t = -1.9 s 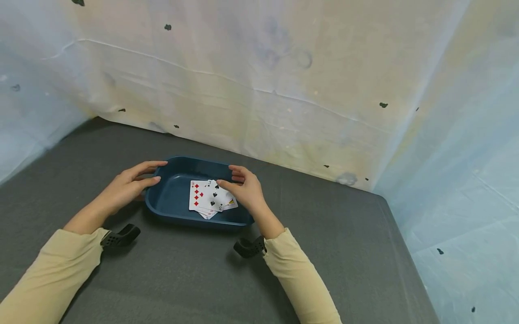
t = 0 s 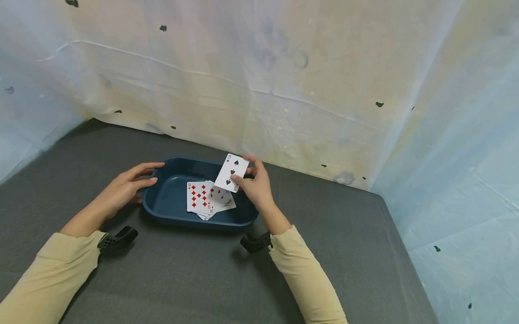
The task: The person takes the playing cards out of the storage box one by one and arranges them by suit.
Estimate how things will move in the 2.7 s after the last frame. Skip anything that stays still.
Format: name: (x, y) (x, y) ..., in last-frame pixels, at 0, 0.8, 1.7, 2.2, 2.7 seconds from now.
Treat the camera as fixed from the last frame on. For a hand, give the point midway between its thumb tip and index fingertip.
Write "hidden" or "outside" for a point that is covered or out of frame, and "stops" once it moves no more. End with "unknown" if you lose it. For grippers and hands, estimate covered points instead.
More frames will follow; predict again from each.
three of spades card: (232, 172) (269, 169) (274, 185) (274, 185) (271, 178)
right hand: (234, 167) (273, 165) (275, 183) (271, 187) (257, 169)

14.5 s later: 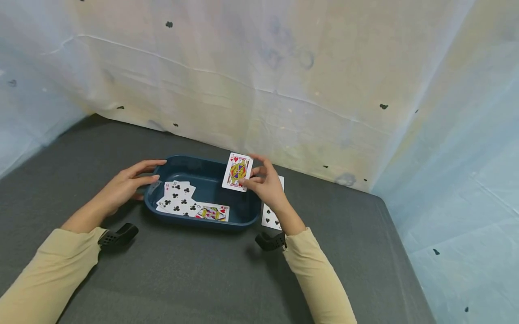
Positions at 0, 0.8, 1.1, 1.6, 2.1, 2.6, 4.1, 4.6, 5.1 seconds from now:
jack of hearts card: (238, 172) (275, 170) (283, 173) (292, 178) (296, 185) (296, 191) stops
right hand: (242, 168) (279, 168) (287, 170) (297, 175) (298, 184) (297, 193) (263, 171) (234, 177) (208, 196)

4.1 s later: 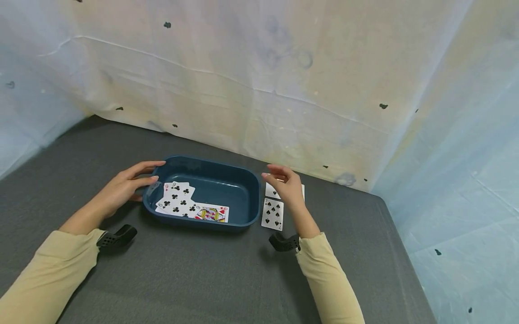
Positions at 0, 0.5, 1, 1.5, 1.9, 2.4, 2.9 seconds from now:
queen of hearts card: (212, 213) (212, 213) (212, 213) (210, 213) (210, 213) (212, 209) (223, 185)
right hand: (263, 171) (233, 177) (208, 196) (204, 210) (208, 212) (209, 200) (223, 177)

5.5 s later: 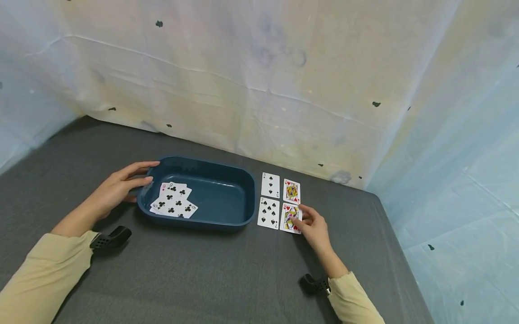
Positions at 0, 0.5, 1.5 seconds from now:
right hand: (293, 214) (290, 215) (259, 187)

